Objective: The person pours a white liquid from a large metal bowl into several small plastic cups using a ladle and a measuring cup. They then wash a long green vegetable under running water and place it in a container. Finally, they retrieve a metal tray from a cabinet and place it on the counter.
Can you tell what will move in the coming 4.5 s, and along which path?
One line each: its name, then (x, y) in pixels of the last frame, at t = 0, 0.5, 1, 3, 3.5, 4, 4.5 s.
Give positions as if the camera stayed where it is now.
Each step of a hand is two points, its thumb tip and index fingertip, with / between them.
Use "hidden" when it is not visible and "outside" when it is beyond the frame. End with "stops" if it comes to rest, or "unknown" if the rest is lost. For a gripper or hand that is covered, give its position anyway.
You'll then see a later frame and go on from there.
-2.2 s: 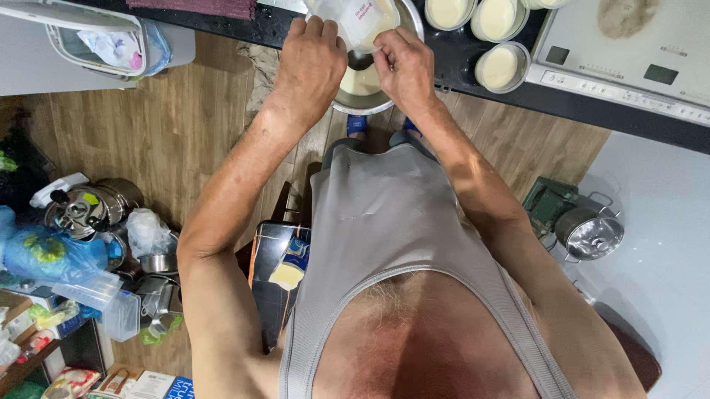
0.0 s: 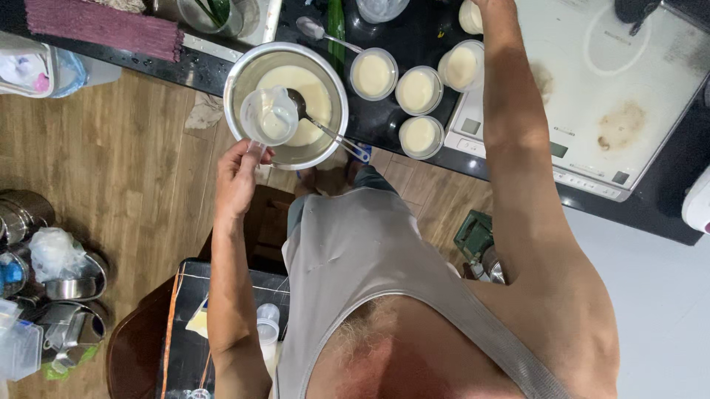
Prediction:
clear plastic measuring cup: (270, 115) (270, 100) (253, 95) (219, 97) stops
metal ladle: (319, 124) (319, 124) (319, 124) (319, 124) (298, 118) (293, 96) (293, 92)
left hand: (257, 146)/(270, 154) (258, 133)/(270, 140) (244, 129)/(258, 133) (207, 131)/(223, 133) stops

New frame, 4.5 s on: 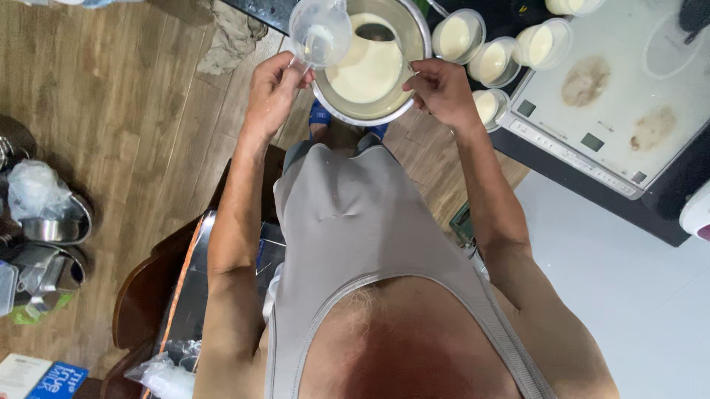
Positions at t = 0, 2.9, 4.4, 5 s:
clear plastic measuring cup: (321, 32) (324, 41) (309, 52) (298, 46)
metal ladle: (394, 43) outside hidden hidden
left hand: (298, 67)/(309, 78) (306, 78)/(316, 89) (291, 93)/(303, 98) (281, 76)/(291, 83)
right hand: (412, 79)/(408, 67) outside outside/(377, 2) (391, 93)/(383, 99)

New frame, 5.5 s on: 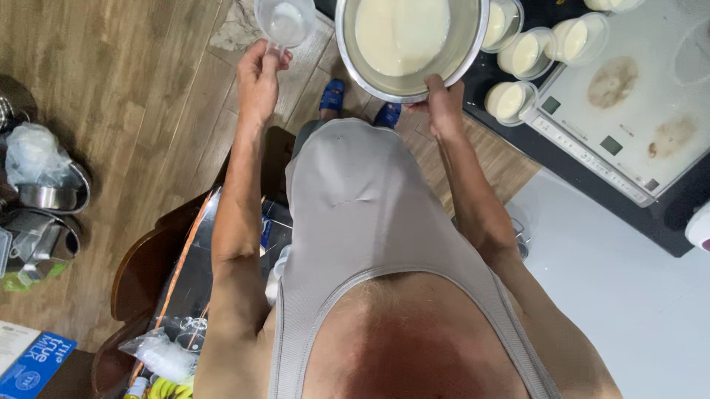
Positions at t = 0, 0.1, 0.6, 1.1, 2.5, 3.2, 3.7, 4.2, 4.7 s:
clear plastic measuring cup: (285, 18) (291, 22) (348, 26) (365, 21) (372, 8) (370, 5) (369, 4) (354, 7) (354, 8)
large metal bowl: (410, 29) (417, 24) (448, 6) (449, 2) (442, 1) stops
left hand: (275, 50)/(288, 57) (280, 53)/(291, 63) (328, 58)/(333, 61) (346, 51)/(356, 50) (355, 37)/(364, 44) (354, 35)/(361, 45) (352, 35)/(360, 44) (339, 37)/(349, 46) (335, 40)/(346, 49)
right hand: (429, 76)/(416, 80) (436, 70)/(423, 73) (476, 25)/(475, 18) (481, 16)/outside (474, 12)/outside (467, 13)/outside (468, 11)/outside (472, 16)/(468, 3) (469, 23)/(463, 10)

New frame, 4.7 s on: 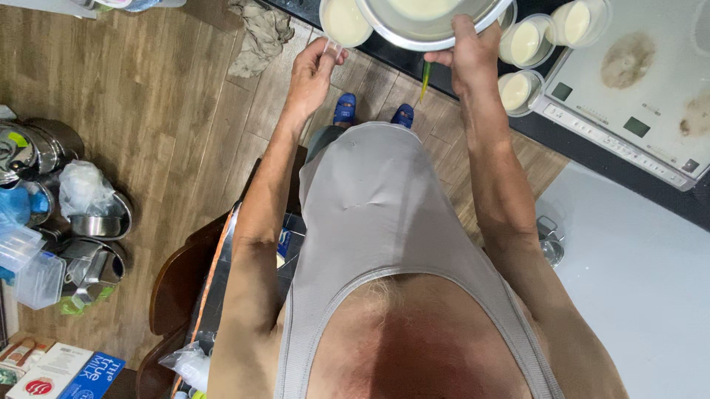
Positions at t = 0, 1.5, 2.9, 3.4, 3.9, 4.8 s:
clear plastic measuring cup: (346, 19) (309, 4) outside outside outside (376, 17)
large metal bowl: (430, 4) (408, 39) (404, 31) stops
left hand: (331, 51)/(342, 58) (297, 40)/(309, 50) (306, 28)/(316, 41) (304, 29)/(315, 40) (301, 22)/(313, 33) (349, 35)/(349, 38)
right hand: (458, 17)/(453, 6) (425, 81)/(417, 78) (469, 20)/(473, 8) unknown

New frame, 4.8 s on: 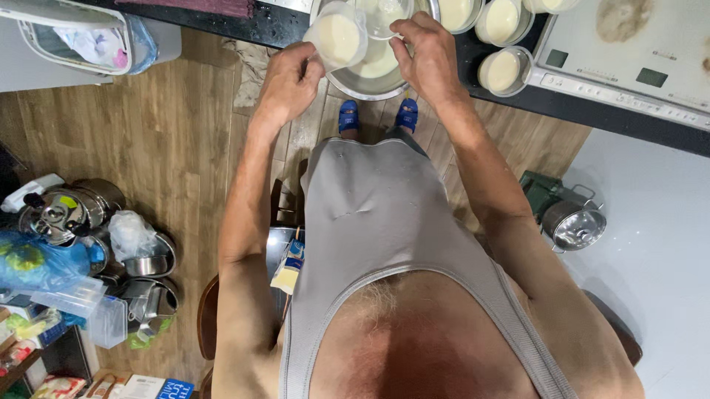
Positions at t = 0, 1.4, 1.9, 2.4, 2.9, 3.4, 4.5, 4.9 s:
clear plastic measuring cup: (337, 37) (344, 35) (344, 36) (345, 36) (347, 37) (347, 38) (339, 21) (341, 15)
left hand: (315, 60)/(317, 62) (324, 49)/(317, 58) (328, 45)/(320, 53) (330, 45)/(321, 53) (332, 44)/(322, 53) (336, 41)/(324, 53) (353, 42)/(334, 41) (357, 44)/(338, 42)
right hand: (393, 42)/(391, 27) (392, 46)/(393, 33) (392, 47)/(393, 35) (390, 49)/(391, 38) (389, 53)/(390, 42) (386, 55)/(388, 45) stops

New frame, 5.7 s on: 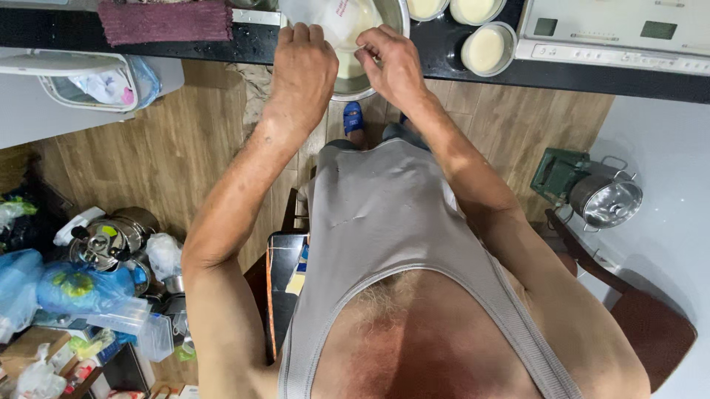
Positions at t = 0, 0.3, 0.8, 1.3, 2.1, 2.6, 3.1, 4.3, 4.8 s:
clear plastic measuring cup: (325, 13) (329, 16) (323, 15) (304, 25) (335, 21) (335, 7) (325, 13) (311, 13) (266, 18)
small clear plastic cup: (357, 22) (356, 23) (355, 22) (364, 19) outside (502, 55) (441, 67) (436, 37) (436, 37)
left hand: (316, 67)/(312, 54) (315, 66)/(312, 54) (309, 61)/(307, 54) (295, 61)/(296, 71) (314, 57)/(323, 64) (310, 45)/(317, 53) (297, 41)/(305, 52) (287, 51)/(300, 57) (252, 62)/(268, 65)
right hand: (359, 54)/(361, 43) (360, 51)/(362, 41) (361, 50)/(363, 40) (367, 48)/(371, 39) (479, 18)/(485, 11) (496, 79)/(503, 74) (431, 90)/(436, 85) outside unknown

